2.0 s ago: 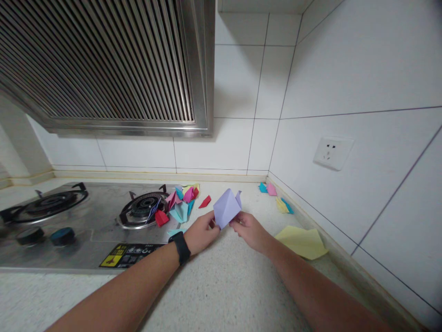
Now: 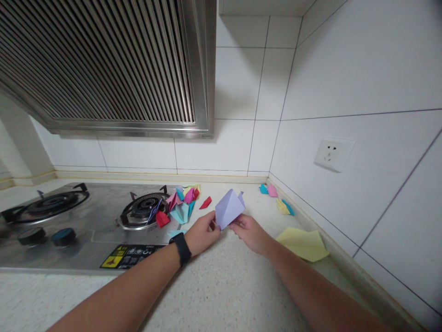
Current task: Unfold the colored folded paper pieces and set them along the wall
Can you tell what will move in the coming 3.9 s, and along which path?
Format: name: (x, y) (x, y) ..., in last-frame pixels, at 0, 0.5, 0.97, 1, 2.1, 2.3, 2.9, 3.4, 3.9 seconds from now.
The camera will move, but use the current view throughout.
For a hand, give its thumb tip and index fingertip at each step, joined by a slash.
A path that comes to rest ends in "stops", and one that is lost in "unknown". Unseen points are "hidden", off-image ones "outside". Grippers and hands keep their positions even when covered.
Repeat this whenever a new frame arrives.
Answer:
lavender paper airplane: (229, 208) (229, 209) (229, 209) (229, 209) (229, 223) (227, 228) (227, 231) (227, 232) (227, 234)
right hand: (230, 225)/(223, 221) (231, 226)/(223, 221) (230, 225)/(223, 221) (230, 225)/(223, 221) (231, 224)/(225, 222) (231, 224)/(225, 224) (228, 225)/(228, 229) stops

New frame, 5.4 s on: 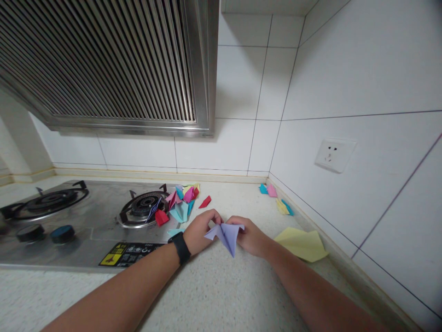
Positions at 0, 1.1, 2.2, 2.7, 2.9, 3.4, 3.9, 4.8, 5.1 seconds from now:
lavender paper airplane: (227, 236) (229, 238) (228, 237) (220, 208) (226, 207) (226, 206) (231, 205) (242, 208) (242, 208)
left hand: (220, 232)/(220, 227) (221, 233)/(221, 228) (221, 233)/(220, 227) (211, 218)/(212, 215) (208, 217)/(209, 216) (206, 215)/(207, 214) (210, 217)/(212, 215) (220, 217)/(219, 225) (222, 219)/(219, 228)
right hand: (228, 232)/(225, 234) (228, 234)/(226, 236) (228, 233)/(226, 235) (237, 216)/(234, 209) (242, 212)/(243, 196) (238, 215)/(237, 200) (243, 211)/(243, 214) (253, 205)/(252, 205) (253, 205)/(251, 205)

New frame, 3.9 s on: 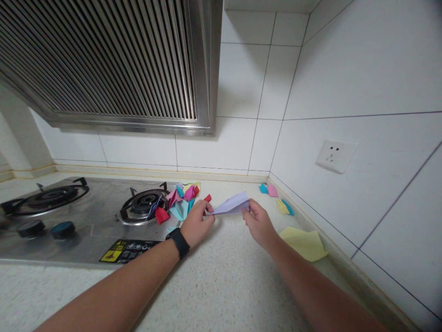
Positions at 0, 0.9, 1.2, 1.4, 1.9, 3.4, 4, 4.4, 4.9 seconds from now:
lavender paper airplane: (231, 204) (242, 207) (242, 206) (242, 206) (241, 206) (246, 207) (244, 203) (238, 201) (229, 198)
left hand: (211, 215)/(212, 214) (221, 216)/(219, 224) (222, 217)/(220, 226) (222, 216)/(220, 227) (220, 212)/(216, 224) (213, 207)/(217, 222) (216, 214)/(219, 207) (216, 212)/(219, 209) (209, 202)/(209, 207)
right hand: (244, 210)/(243, 213) (254, 204)/(252, 204) (253, 204)/(252, 204) (253, 204)/(252, 205) (253, 206)/(251, 206) (259, 200)/(256, 204) (254, 201)/(253, 203) (248, 202)/(247, 208) (244, 205)/(244, 201)

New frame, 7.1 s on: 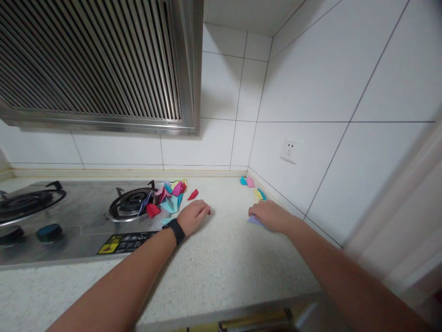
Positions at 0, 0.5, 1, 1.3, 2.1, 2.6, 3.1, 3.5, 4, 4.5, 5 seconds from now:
small light turquoise folded paper: (166, 221) (166, 221) (166, 221) (175, 218) (194, 212) (207, 211) (207, 201) (205, 200) (206, 202) (206, 207) (209, 202)
left hand: (209, 208)/(211, 215) (217, 224)/(213, 227) (226, 243)/(220, 241) (202, 218)/(198, 218) (191, 218)/(193, 211) (207, 218)/(212, 205) (206, 209)/(204, 191) (207, 203)/(204, 207) (208, 205)/(204, 208) (205, 201)/(205, 204) (204, 200)/(204, 200)
right hand: (257, 215)/(253, 216) (257, 217)/(256, 219) (236, 200)/(232, 203) (214, 210)/(209, 212) (219, 210)/(215, 210) (212, 207)/(212, 211) (215, 201)/(215, 204) (212, 205)/(212, 207) (211, 206)/(212, 206) (210, 208)/(211, 208) (214, 203)/(214, 203)

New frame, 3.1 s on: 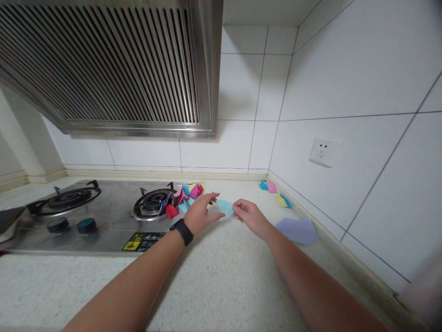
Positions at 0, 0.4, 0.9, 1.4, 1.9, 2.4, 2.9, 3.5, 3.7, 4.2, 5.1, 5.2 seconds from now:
left hand: (224, 215)/(221, 196) (224, 209)/(221, 213) (226, 211)/(221, 214) (222, 206)/(223, 209) (221, 206)/(222, 205) (222, 203)/(225, 211) (220, 204)/(219, 211) (225, 214)/(225, 208) (223, 213)/(226, 208) (225, 211)/(227, 210) (224, 211)/(224, 209) (223, 210)/(223, 207)
right hand: (233, 207)/(233, 210) (230, 211)/(229, 213) (229, 212)/(229, 212) (228, 215)/(228, 214) (231, 209)/(231, 209) (234, 211)/(228, 207) (232, 213)/(231, 206) (231, 213)/(229, 210) (232, 212)/(229, 209) (234, 214)/(229, 209) (229, 216)/(228, 212) (228, 217)/(228, 213)

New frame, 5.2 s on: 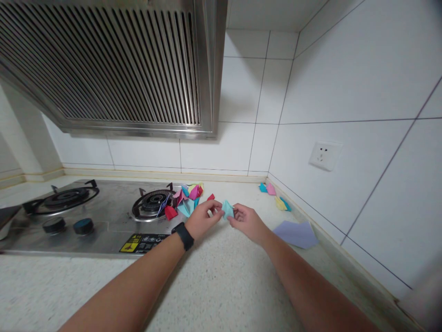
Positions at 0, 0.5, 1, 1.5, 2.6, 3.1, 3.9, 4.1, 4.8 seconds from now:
left hand: (223, 212)/(223, 209) (222, 215)/(221, 212) (220, 213)/(221, 212) (221, 215)/(222, 213) (222, 214)/(225, 213) (223, 213)/(224, 210) (225, 217)/(230, 215) (224, 216)/(224, 220) (226, 220)/(223, 222)

